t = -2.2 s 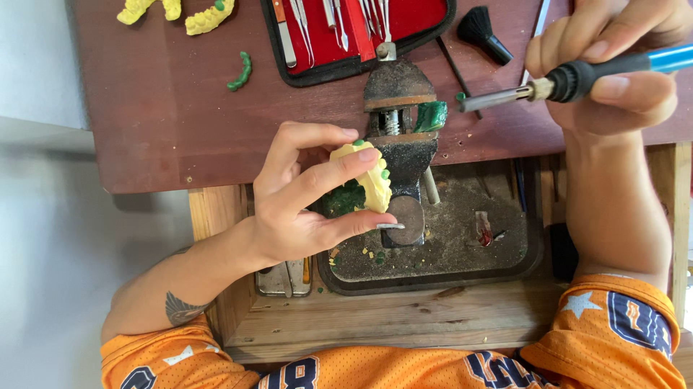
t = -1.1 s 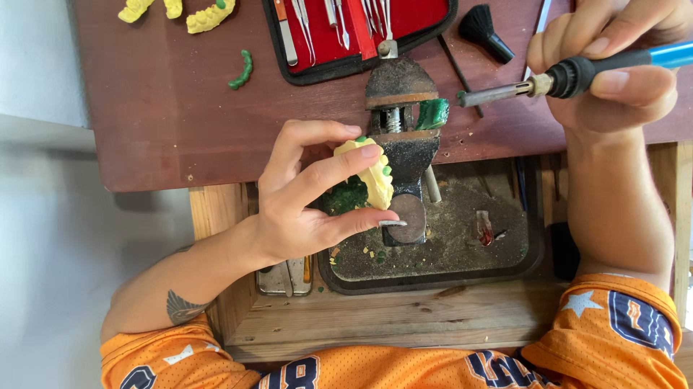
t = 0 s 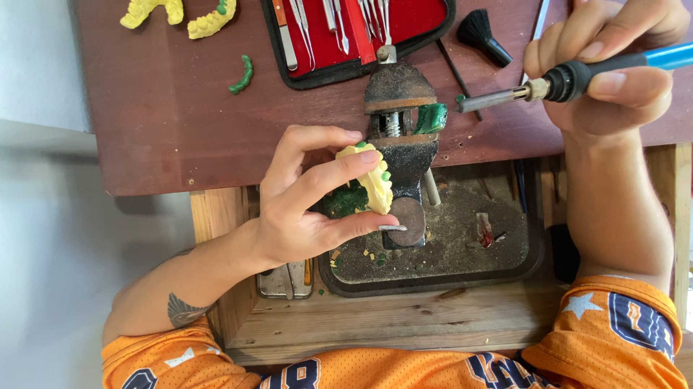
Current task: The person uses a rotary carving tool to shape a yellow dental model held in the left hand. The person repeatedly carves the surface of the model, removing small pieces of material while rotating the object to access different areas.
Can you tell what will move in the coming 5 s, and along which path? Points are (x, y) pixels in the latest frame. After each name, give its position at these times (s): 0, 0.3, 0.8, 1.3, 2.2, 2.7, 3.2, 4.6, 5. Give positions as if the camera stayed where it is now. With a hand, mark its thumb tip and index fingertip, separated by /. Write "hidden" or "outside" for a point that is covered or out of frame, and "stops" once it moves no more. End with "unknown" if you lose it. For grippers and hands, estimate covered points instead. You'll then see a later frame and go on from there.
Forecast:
yellow dental model with green wax: (372, 179) (372, 180) (373, 179) (373, 185) (367, 186) (357, 200) stops
blue and black soldering iron: (604, 72) (604, 73) (607, 75) (533, 135) (534, 132) (528, 142) stops
left hand: (393, 220)/(370, 159) (393, 220)/(370, 159) (393, 220)/(370, 159) (394, 229)/(369, 162) (372, 232)/(368, 154) (330, 223)/(368, 160) (333, 231)/(371, 164) stops
right hand: (602, 83)/(595, 58) (602, 83)/(593, 59) (607, 87)/(599, 61) (520, 159)/(521, 127) (526, 158)/(525, 123) (516, 166)/(516, 134) (513, 170)/(513, 137) (511, 166)/(510, 135) (513, 164)/(511, 130)

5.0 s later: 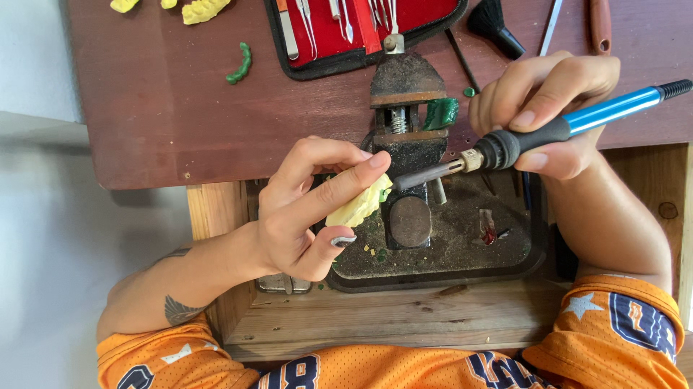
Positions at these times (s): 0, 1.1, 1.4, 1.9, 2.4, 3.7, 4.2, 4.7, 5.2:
yellow dental model with green wax: (362, 202) (362, 203) (360, 197) (375, 209) (378, 215) (374, 207) stops
blue and black soldering iron: (537, 137) (539, 134) (598, 99) (623, 75) (620, 73) (618, 71) (566, 132) (541, 141) (540, 143)
left hand: (336, 233)/(376, 162) (336, 233)/(376, 162) (330, 225)/(362, 173) (373, 248)/(349, 209) (396, 256)/(346, 226) (394, 250)/(357, 208) (385, 255)/(361, 207) (376, 254)/(356, 210) (376, 256)/(359, 211)
right hand: (524, 161)/(524, 126) (526, 158)/(526, 120) (596, 117)/(596, 78) (621, 92)/(617, 59) (619, 89)/(618, 55) (618, 85)/(617, 53) (556, 154)/(553, 118) (529, 166)/(525, 132) (529, 167)/(527, 135)

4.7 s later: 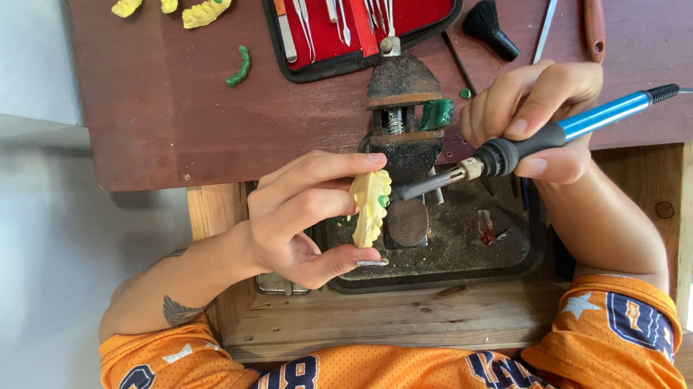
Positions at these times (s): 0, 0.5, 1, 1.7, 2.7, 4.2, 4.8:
yellow dental model with green wax: (370, 206) (371, 207) (372, 208) (372, 208) (372, 208) (377, 194) (376, 193)
blue and black soldering iron: (535, 143) (534, 144) (537, 141) (537, 139) (540, 136) (614, 68) (615, 65)
left hand: (373, 255)/(353, 212) (373, 256)/(356, 213) (375, 256)/(355, 211) (376, 256)/(356, 211) (376, 256)/(356, 211) (393, 234)/(366, 177) (392, 236)/(368, 176)
right hand: (524, 167)/(520, 133) (524, 168)/(521, 137) (527, 167)/(524, 133) (527, 166)/(524, 132) (530, 160)/(528, 129) (613, 82)/(609, 52) (614, 79)/(610, 49)

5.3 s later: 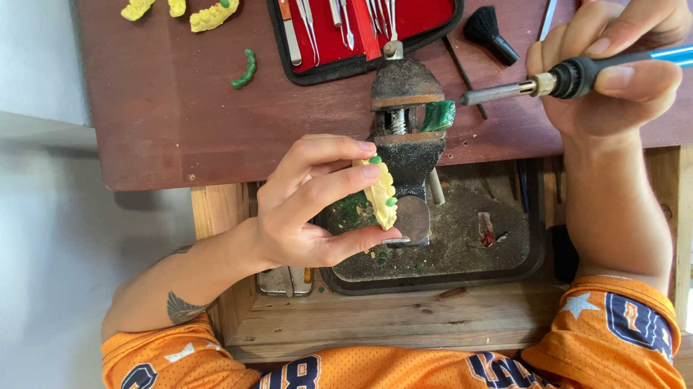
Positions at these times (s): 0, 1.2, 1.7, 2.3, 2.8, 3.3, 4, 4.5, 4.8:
blue and black soldering iron: (610, 68) (532, 145) stops
right hand: (610, 82)/(605, 54) (524, 169)/(516, 137) (523, 167)/(518, 136) (524, 172)/(522, 140) stops

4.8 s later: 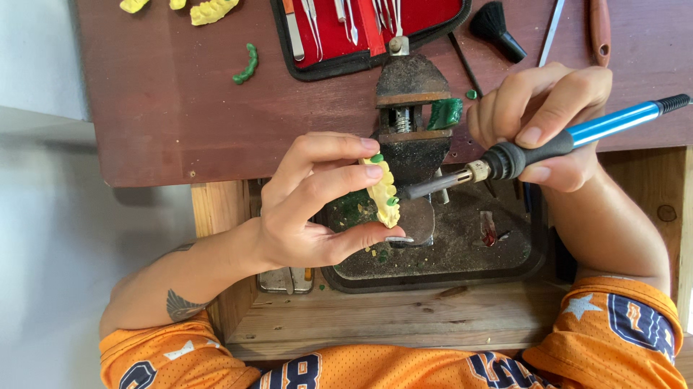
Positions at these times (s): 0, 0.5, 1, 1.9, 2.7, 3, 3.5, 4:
blue and black soldering iron: (542, 148) (544, 148) (544, 148) (645, 82) (620, 64) stops
left hand: (399, 234)/(374, 174) (399, 234)/(374, 174) (399, 234)/(374, 174) (395, 228)/(372, 178) (395, 223)/(374, 168) stops
right hand: (528, 175)/(531, 145) (530, 174)/(533, 143) (528, 175)/(533, 144) (639, 97)/(641, 66) (620, 74)/(613, 51) stops

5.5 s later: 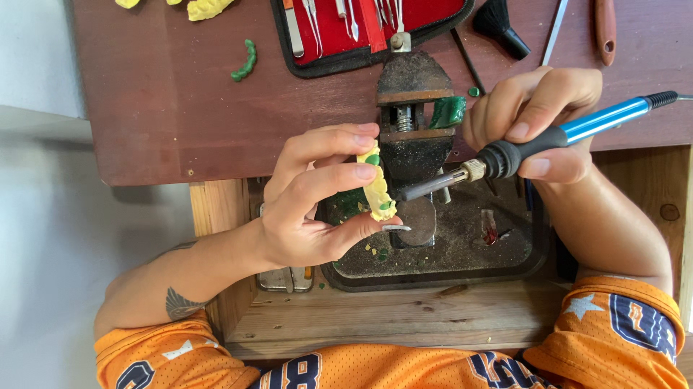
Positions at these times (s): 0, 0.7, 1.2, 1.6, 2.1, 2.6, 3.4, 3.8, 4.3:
blue and black soldering iron: (536, 146) (543, 143) (547, 141) (545, 137) (542, 138) (543, 138) (545, 136) (554, 133) (640, 74)
left hand: (392, 220)/(367, 172) (391, 219)/(368, 170) (372, 238)/(368, 149) (372, 238)/(368, 149) (371, 237)/(367, 149) (373, 237)/(366, 150) (372, 239)/(365, 152) (370, 239)/(366, 150) (377, 239)/(364, 143)
right hand: (529, 168)/(521, 138) (534, 166)/(528, 137) (537, 170)/(538, 133) (532, 165)/(534, 130) (531, 165)/(532, 130) (533, 168)/(530, 132) (534, 163)/(533, 128) (543, 159)/(544, 123) (636, 87)/(636, 56)

